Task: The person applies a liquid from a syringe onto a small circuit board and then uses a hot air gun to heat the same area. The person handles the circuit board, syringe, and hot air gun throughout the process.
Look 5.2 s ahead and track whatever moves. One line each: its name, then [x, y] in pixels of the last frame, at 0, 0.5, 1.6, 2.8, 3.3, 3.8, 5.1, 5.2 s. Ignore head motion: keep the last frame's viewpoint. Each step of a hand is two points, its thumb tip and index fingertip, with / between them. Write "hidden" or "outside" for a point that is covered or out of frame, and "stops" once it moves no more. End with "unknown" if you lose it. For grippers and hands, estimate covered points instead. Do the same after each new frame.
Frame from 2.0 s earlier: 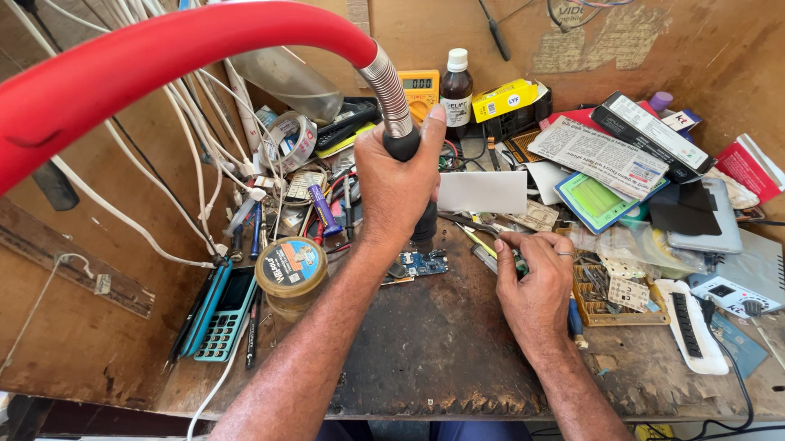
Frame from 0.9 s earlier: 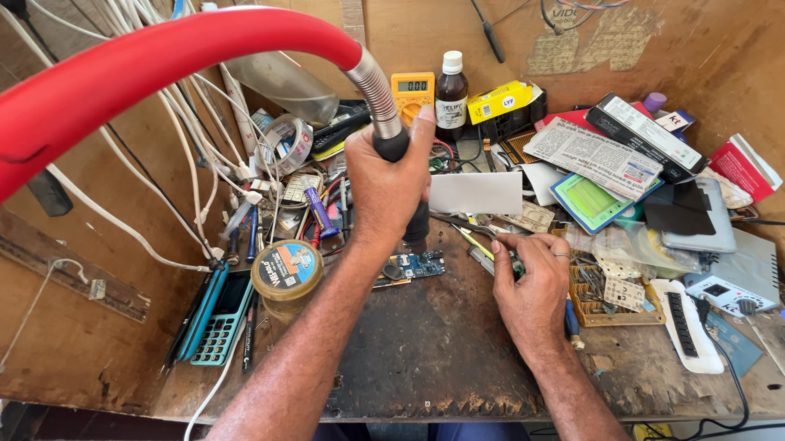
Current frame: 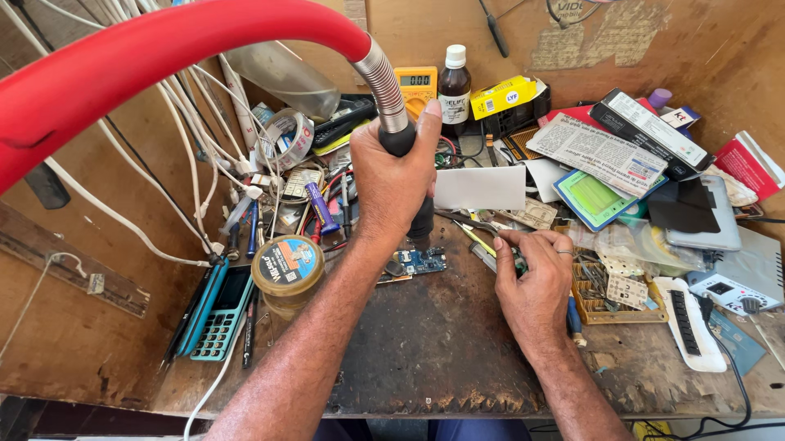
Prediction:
hot air gun with red hose: [397, 140] [401, 139] [393, 144] [408, 141] stops
left hand: [437, 109]/[429, 155] [441, 108]/[432, 154] [434, 110]/[429, 157] [447, 110]/[439, 157] [458, 109]/[448, 157] stops

